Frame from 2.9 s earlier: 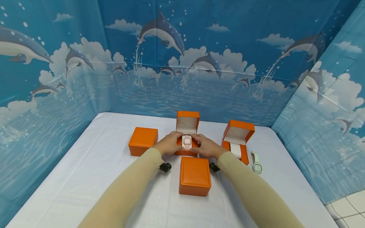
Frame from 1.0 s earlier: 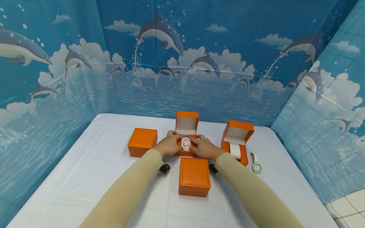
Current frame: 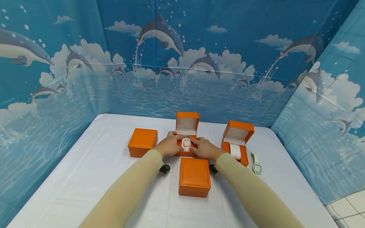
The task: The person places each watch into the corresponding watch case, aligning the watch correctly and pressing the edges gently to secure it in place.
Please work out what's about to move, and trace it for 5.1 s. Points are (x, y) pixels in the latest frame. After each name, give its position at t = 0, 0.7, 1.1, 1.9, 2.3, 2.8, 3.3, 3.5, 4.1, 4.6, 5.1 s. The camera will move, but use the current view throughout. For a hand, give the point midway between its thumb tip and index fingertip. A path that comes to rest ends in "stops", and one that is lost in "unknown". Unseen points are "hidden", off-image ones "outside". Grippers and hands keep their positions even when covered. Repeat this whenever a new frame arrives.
left hand: (190, 143) (190, 143) (189, 142) (184, 115) (185, 115) (184, 115) (185, 116) (185, 117) (185, 122) (186, 126) (186, 130)
right hand: (195, 143) (195, 142) (195, 142) (204, 114) (204, 114) (203, 116) (203, 117) (202, 117) (201, 123) (200, 126) (200, 131)

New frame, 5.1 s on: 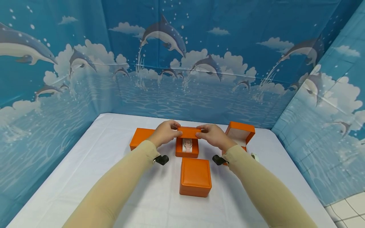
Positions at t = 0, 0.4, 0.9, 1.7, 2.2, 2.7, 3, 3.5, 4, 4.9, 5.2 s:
mint green watch: (255, 158) (255, 158) (255, 158) (255, 158) (255, 158) (255, 158) (255, 158) (283, 171) (291, 174) (296, 177) (297, 177)
left hand: (188, 130) (188, 133) (187, 137) (186, 143) (186, 143) (186, 143) (188, 142) (211, 135) (230, 140) (240, 155) (241, 153)
right hand: (201, 131) (201, 134) (201, 139) (201, 146) (220, 139) (255, 153) (263, 166) (262, 168) stops

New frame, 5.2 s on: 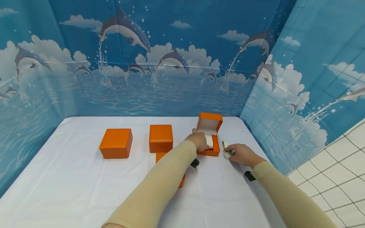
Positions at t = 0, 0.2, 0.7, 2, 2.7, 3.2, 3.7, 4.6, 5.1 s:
mint green watch: (227, 154) (227, 153) (227, 153) (227, 154) (227, 154) (228, 153) (231, 149) (215, 138) (203, 136)
white watch cushion: (209, 142) (209, 141) (209, 142) (209, 142) (209, 140) (206, 137) (193, 133) (183, 135) (185, 135)
left hand: (212, 143) (211, 142) (212, 142) (212, 143) (213, 141) (209, 135) (198, 133) (188, 134) (189, 134)
right hand: (232, 156) (232, 156) (232, 155) (232, 156) (232, 156) (232, 154) (235, 149) (220, 139) (209, 137)

